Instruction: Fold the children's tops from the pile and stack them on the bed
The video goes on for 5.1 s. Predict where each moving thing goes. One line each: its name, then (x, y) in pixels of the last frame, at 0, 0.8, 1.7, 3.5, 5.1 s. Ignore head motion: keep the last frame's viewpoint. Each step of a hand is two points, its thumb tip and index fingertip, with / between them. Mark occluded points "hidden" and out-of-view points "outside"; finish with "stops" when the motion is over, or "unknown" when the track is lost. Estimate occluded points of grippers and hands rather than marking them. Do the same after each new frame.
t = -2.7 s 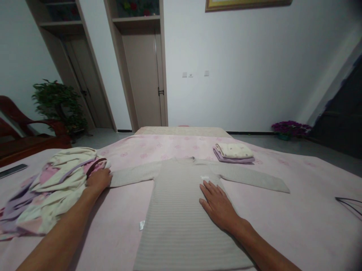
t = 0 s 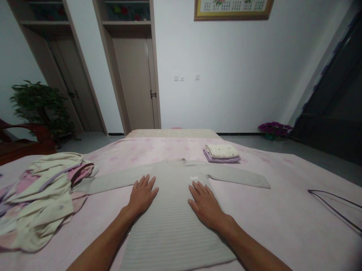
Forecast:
left hand: (156, 189)/(154, 178) (156, 189)/(154, 179) (135, 183)/(135, 178) unknown

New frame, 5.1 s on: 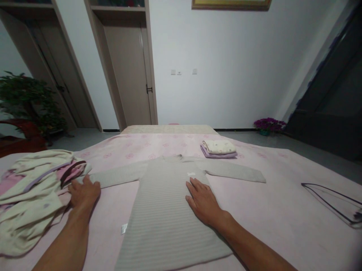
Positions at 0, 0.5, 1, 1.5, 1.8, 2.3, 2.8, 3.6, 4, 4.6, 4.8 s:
left hand: (97, 182)/(87, 177) (92, 177)/(90, 176) (102, 177)/(91, 175) (104, 176)/(95, 170) (115, 170)/(117, 164) (118, 174)/(116, 172) (118, 176)/(120, 173) stops

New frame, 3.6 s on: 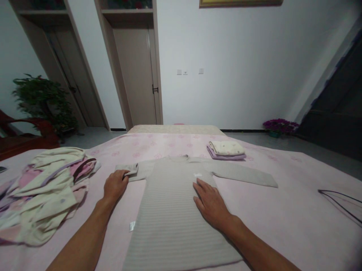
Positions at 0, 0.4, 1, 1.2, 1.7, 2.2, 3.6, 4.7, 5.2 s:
grey ribbed long-sleeve top: (177, 199) (177, 199) (177, 199) (177, 200) (176, 200) (176, 200) (181, 201) (191, 201) (190, 192)
left hand: (126, 176)/(128, 172) (127, 176)/(129, 172) (127, 176)/(129, 172) (127, 175)/(129, 172) (123, 171)/(124, 170) (130, 178)/(132, 174) (138, 221)/(131, 222) (166, 174)/(167, 176) unknown
right hand: (198, 197)/(194, 185) (197, 198)/(194, 185) (197, 198)/(194, 185) (197, 198)/(194, 185) (197, 198)/(193, 186) (197, 198)/(193, 187) (185, 158)/(185, 154) (187, 161)/(183, 160) (173, 223)/(165, 221)

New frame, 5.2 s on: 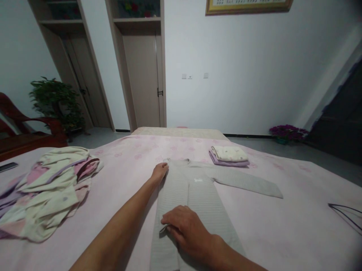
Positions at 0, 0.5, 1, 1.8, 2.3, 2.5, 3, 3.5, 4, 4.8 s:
grey ribbed long-sleeve top: (189, 198) (189, 197) (189, 199) (189, 200) (189, 202) (189, 201) (193, 202) (195, 206) stops
right hand: (169, 229)/(162, 226) (168, 243)/(163, 239) (168, 249)/(169, 247) outside/(165, 250) outside/(171, 260) outside/(169, 260) (169, 263)/(172, 256) (233, 174)/(231, 167) (266, 186)/(273, 186) (199, 180)/(196, 164)

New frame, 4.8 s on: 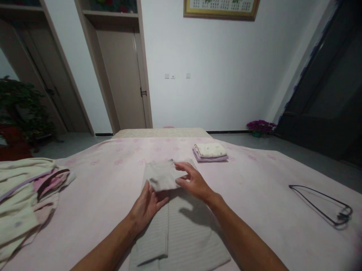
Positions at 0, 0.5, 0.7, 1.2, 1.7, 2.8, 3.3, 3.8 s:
grey ribbed long-sleeve top: (175, 205) (175, 206) (174, 207) (166, 211) (162, 210) (167, 199) stops
left hand: (150, 180)/(161, 179) (154, 179)/(155, 176) (148, 173)/(150, 169) (135, 166)/(136, 164) (143, 169)/(145, 169) (181, 239)/(187, 235) (176, 247)/(179, 245) (177, 261)/(180, 246)
right hand: (178, 179)/(176, 164) (203, 194)/(201, 188) (203, 212)/(199, 193) (185, 214)/(180, 203) unknown

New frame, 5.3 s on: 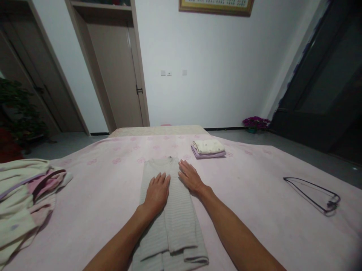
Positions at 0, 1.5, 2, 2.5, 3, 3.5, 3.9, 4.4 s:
grey ribbed long-sleeve top: (172, 203) (172, 203) (167, 206) (166, 207) (164, 192) (163, 190) stops
left hand: (166, 187)/(169, 177) (135, 247)/(149, 227) (132, 240)/(142, 236) (138, 232)/(145, 230) (143, 199)/(142, 206) (138, 198)/(136, 201) (141, 207)/(148, 191) (133, 221)/(145, 193)
right hand: (180, 173)/(179, 164) (189, 230)/(177, 218) (196, 230)/(185, 228) (193, 233)/(181, 224) (183, 188)/(177, 189) (183, 184)/(182, 178) (181, 191)/(174, 182) (192, 212)/(180, 184)

